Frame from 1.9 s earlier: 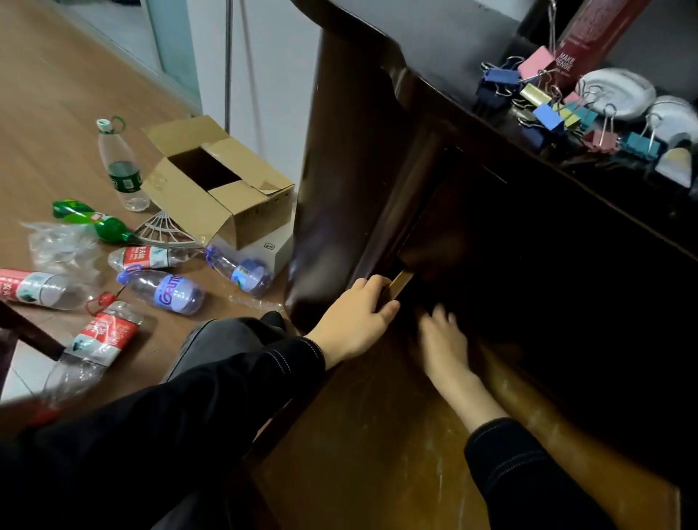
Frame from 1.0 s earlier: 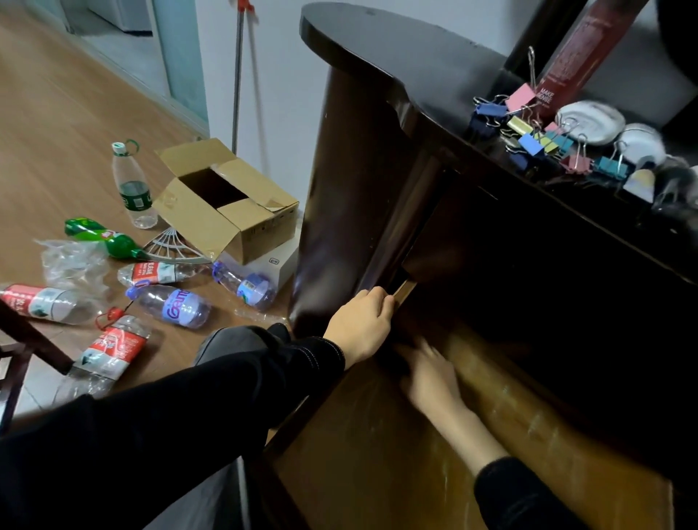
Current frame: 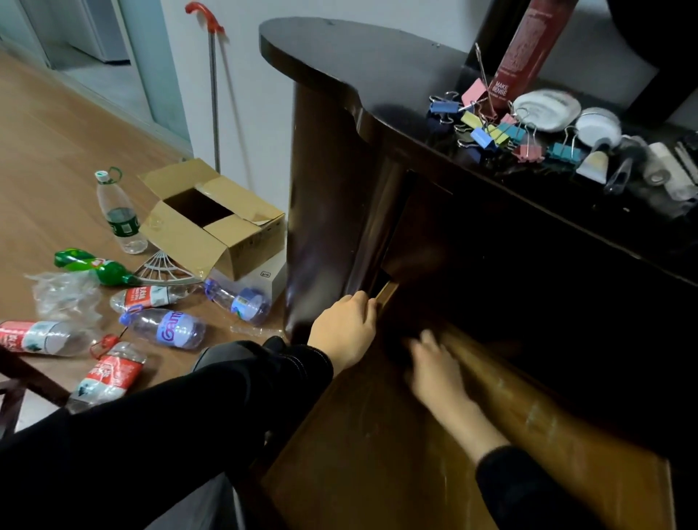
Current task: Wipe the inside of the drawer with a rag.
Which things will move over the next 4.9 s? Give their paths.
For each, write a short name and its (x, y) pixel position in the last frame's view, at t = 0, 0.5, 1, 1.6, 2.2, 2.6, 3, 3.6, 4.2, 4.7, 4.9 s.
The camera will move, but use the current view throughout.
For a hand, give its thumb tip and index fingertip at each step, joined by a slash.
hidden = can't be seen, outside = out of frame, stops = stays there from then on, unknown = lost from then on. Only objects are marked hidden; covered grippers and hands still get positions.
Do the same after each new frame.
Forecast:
purple rag: (404, 354) (435, 339) (436, 336) (439, 347) (401, 374) (389, 365) (384, 359) (352, 401) (370, 406) (396, 390) (369, 430)
right hand: (410, 365)/(407, 335) (433, 346)/(436, 321) (436, 341)/(441, 316) (440, 354)/(444, 328) (409, 392)/(404, 361) (394, 378)/(390, 351) (390, 365)/(388, 341) (352, 404)/(358, 391) (385, 418)/(367, 387) (412, 402)/(398, 366) (384, 454)/(359, 409)

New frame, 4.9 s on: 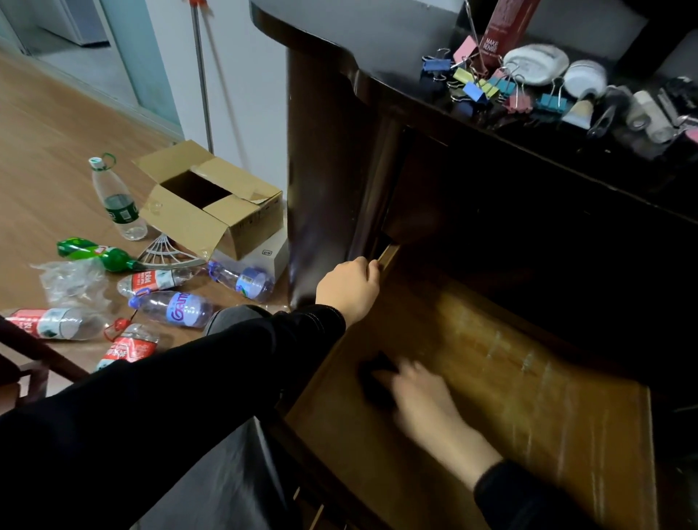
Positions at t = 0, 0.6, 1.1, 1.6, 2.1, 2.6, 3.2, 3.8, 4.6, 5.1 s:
purple rag: (377, 381) (375, 403) (392, 406) (397, 391) (408, 386) (408, 391) (383, 356) (333, 416) (320, 420) (331, 435)
right hand: (393, 402)/(368, 364) (396, 420)/(363, 384) (415, 417)/(384, 383) (416, 405)/(392, 367) (420, 400)/(408, 362) (422, 406)/(403, 373) (386, 366)/(392, 327) (339, 426)/(318, 401) (329, 428)/(307, 403) (336, 442)/(316, 420)

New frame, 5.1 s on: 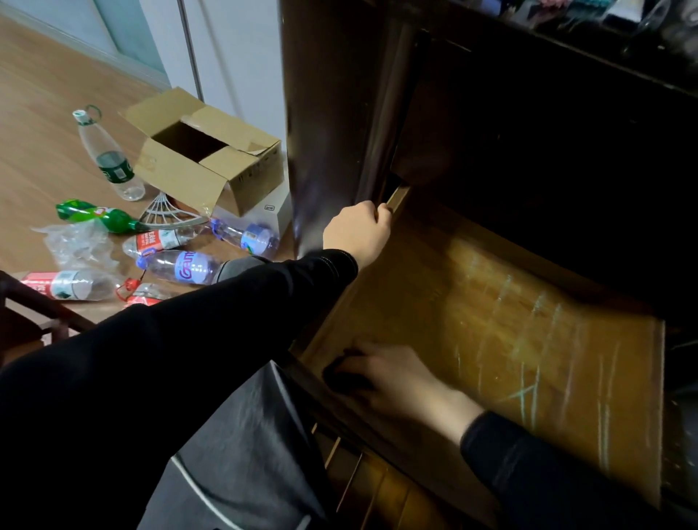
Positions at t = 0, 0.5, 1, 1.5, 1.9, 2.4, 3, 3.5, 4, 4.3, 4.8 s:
purple rag: (345, 376) (365, 356) (394, 323) (399, 347) (399, 357) (394, 409) (409, 386) (411, 380) (471, 262) (449, 309) (449, 291)
left hand: (381, 200)/(370, 226) (380, 200)/(370, 227) (380, 199)/(369, 225) (381, 200)/(370, 225) (382, 200)/(371, 225) (381, 201)/(370, 226) (381, 200)/(371, 226) (389, 208)/(379, 196) (394, 224)/(394, 198) stops
right hand: (350, 382)/(330, 363) (364, 363)/(347, 338) (393, 330)/(378, 302) (405, 346)/(382, 327) (410, 357)/(385, 342) (402, 407)/(373, 391) (424, 386)/(399, 374) (428, 384)/(403, 364) (468, 269)/(471, 254) (446, 315)/(441, 295) (447, 302)/(447, 279)

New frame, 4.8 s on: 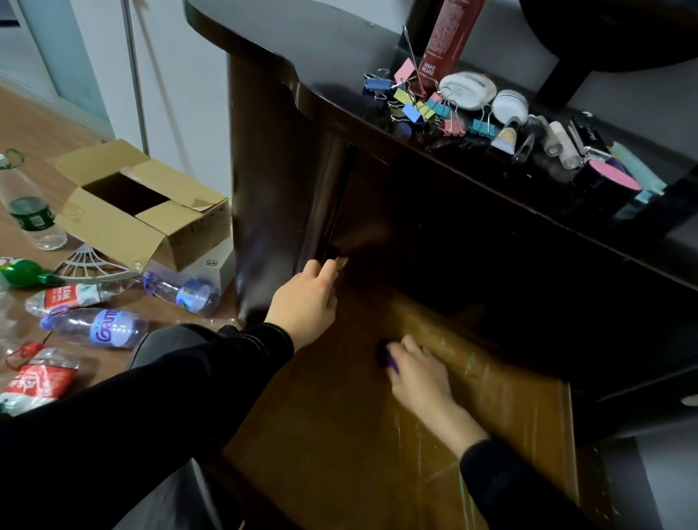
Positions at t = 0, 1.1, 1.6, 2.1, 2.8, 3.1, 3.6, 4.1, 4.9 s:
purple rag: (388, 356) (413, 326) (388, 399) (377, 419) (386, 395) (365, 480) (360, 529) outside (404, 467)
right hand: (387, 367)/(387, 344) (412, 331)/(413, 321) (386, 408)/(382, 386) (377, 431)/(373, 402) (381, 403)/(380, 383) (374, 487)/(351, 459) (378, 523)/(349, 520) outside (414, 464)/(391, 463)

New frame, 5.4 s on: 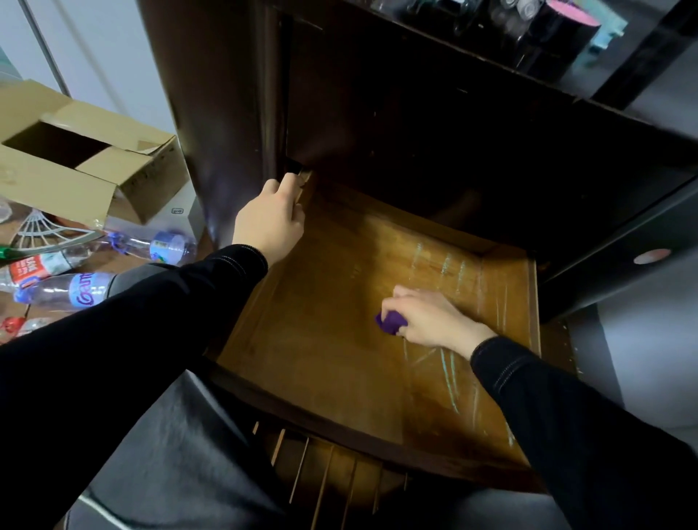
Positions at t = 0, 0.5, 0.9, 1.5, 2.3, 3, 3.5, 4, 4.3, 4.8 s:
purple rag: (392, 321) (397, 297) (406, 284) (392, 249) (421, 252) (430, 255) (414, 317) (412, 346) (420, 334) (395, 401)
left hand: (296, 204)/(296, 182) (296, 208)/(292, 190) (394, 250)/(378, 251) (389, 265)/(390, 240) (411, 257)/(419, 244) (414, 258)/(426, 250) (406, 331)/(403, 324) (410, 350)/(416, 345) (415, 337)/(418, 334) (393, 401)/(395, 397)
right hand: (398, 327)/(385, 321) (383, 296)/(384, 281) (405, 275)/(408, 254) (485, 295)/(473, 296) (488, 293)/(481, 300) (491, 291)/(485, 298) stops

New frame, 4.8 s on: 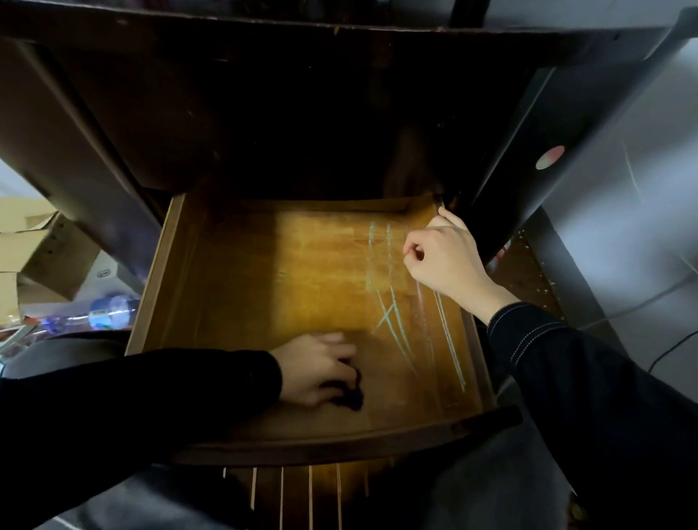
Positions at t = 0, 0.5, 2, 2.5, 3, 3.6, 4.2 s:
purple rag: (348, 389) (351, 419) (361, 270) (359, 259) (365, 303) (367, 287) (365, 265)
left hand: (345, 391)/(348, 385) (350, 425)/(356, 417) (355, 272)/(355, 264) (356, 260)/(356, 252) (357, 307)/(357, 298) (361, 292)/(362, 282) (358, 271)/(359, 262)

